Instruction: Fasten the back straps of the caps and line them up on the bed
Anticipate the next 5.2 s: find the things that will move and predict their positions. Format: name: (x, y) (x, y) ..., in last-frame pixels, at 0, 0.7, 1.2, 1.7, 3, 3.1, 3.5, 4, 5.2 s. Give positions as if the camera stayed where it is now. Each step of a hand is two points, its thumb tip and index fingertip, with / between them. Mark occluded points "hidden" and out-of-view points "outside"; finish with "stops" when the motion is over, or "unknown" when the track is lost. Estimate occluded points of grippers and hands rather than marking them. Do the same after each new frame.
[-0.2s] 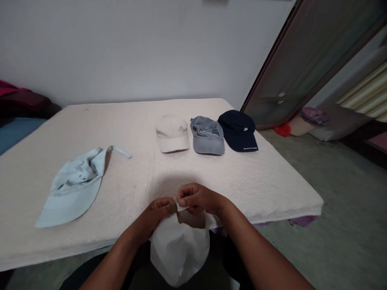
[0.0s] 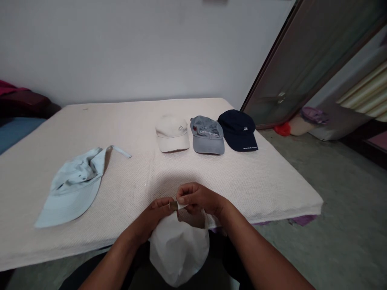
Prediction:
white cap with black GK logo: (179, 245) (180, 247) (179, 246) (192, 251) (213, 233) (206, 217) (234, 185) (253, 183) (253, 183)
left hand: (176, 205)/(177, 211) (177, 211)/(182, 209) (172, 206)/(177, 206) (193, 215)/(195, 209) (197, 191)/(200, 189) (185, 183)/(189, 181) (193, 169)/(205, 168) (193, 183)/(199, 185) unknown
right hand: (180, 203)/(181, 202) (177, 200)/(171, 199) (188, 201)/(183, 197) (196, 210)/(189, 203) (237, 198)/(229, 195) (244, 205)/(233, 200) (274, 180)/(269, 174) (289, 170)/(288, 163) (197, 188)/(197, 193)

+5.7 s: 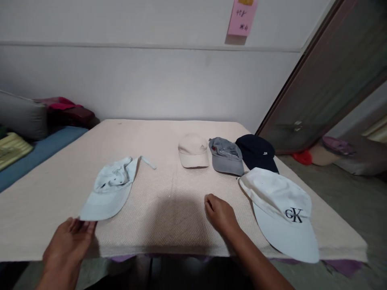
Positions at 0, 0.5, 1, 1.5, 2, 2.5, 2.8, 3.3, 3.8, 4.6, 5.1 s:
pale blue cap with pony logo: (112, 188) (164, 190) (199, 234) (190, 239) (197, 244) (194, 249) (195, 252) (197, 254) stops
right hand: (208, 202)/(208, 207) (203, 193)/(196, 197) (213, 216)/(204, 204) (215, 208)/(202, 203) (222, 199)/(219, 195) (221, 195)/(213, 204) (215, 198)/(208, 204) (213, 206)/(209, 211) (206, 214)/(207, 223) (207, 217)/(209, 224) (206, 217)/(207, 224)

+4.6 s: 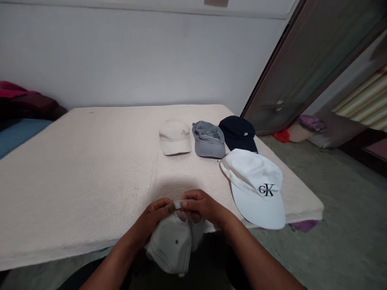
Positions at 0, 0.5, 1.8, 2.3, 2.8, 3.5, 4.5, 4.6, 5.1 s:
left hand: (174, 207)/(177, 208) (174, 205)/(174, 207) (176, 209)/(176, 214) (177, 209)/(176, 214) (177, 208)/(177, 213) (176, 207)/(177, 213) (176, 206)/(179, 212) (177, 208)/(180, 214) (176, 209)/(184, 214)

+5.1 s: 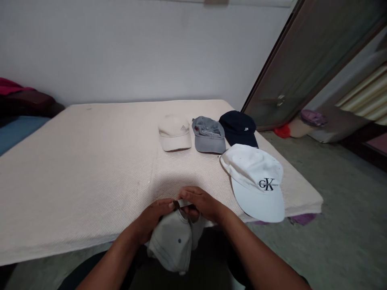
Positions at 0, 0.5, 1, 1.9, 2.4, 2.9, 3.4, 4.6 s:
pale blue cap with pony logo: (174, 239) (174, 234) (174, 234) (177, 236) (174, 233) (173, 220) (176, 237) (177, 234)
left hand: (176, 204)/(184, 209) (173, 201)/(180, 205) (170, 200)/(178, 204) (177, 205)/(180, 205) (168, 200)/(173, 201) (157, 189)/(162, 188) (175, 203)/(178, 205) (179, 201)/(181, 207)
right hand: (181, 192)/(180, 204) (183, 199)/(185, 202) (185, 194)/(186, 200) (182, 199)/(187, 202) (187, 196)/(184, 201) (194, 192)/(189, 190) (187, 192)/(190, 199) (182, 201)/(182, 198)

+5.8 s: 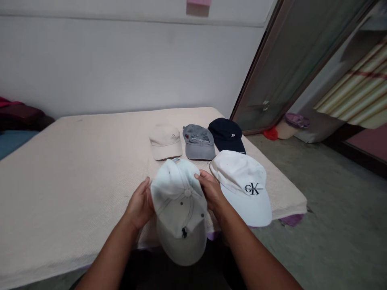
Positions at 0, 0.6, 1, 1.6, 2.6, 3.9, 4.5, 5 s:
pale blue cap with pony logo: (180, 209) (183, 196) (177, 191) stops
left hand: (153, 179)/(167, 178) (161, 180)/(159, 180) (146, 185)/(146, 181) unknown
right hand: (195, 175)/(194, 175) (194, 164)/(192, 164) (201, 175)/(200, 173) unknown

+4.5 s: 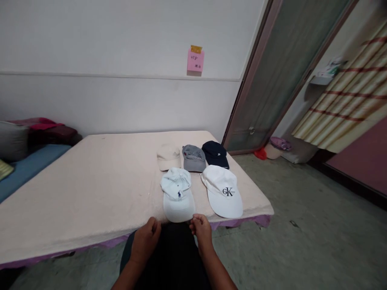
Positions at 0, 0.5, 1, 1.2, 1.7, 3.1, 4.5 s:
pale blue cap with pony logo: (178, 193) (179, 192) (172, 199) (161, 215) (150, 202) (156, 277) (121, 270)
left hand: (158, 223)/(157, 230) (167, 225)/(165, 233) (149, 210)/(161, 217) (134, 204)/(146, 198) (133, 203)/(133, 193) (143, 253)/(154, 244) unknown
right hand: (192, 216)/(193, 217) (191, 208)/(194, 211) (186, 219)/(185, 214) (183, 232)/(178, 224) (174, 223)/(174, 219) (162, 230)/(162, 237) (141, 222)/(133, 230)

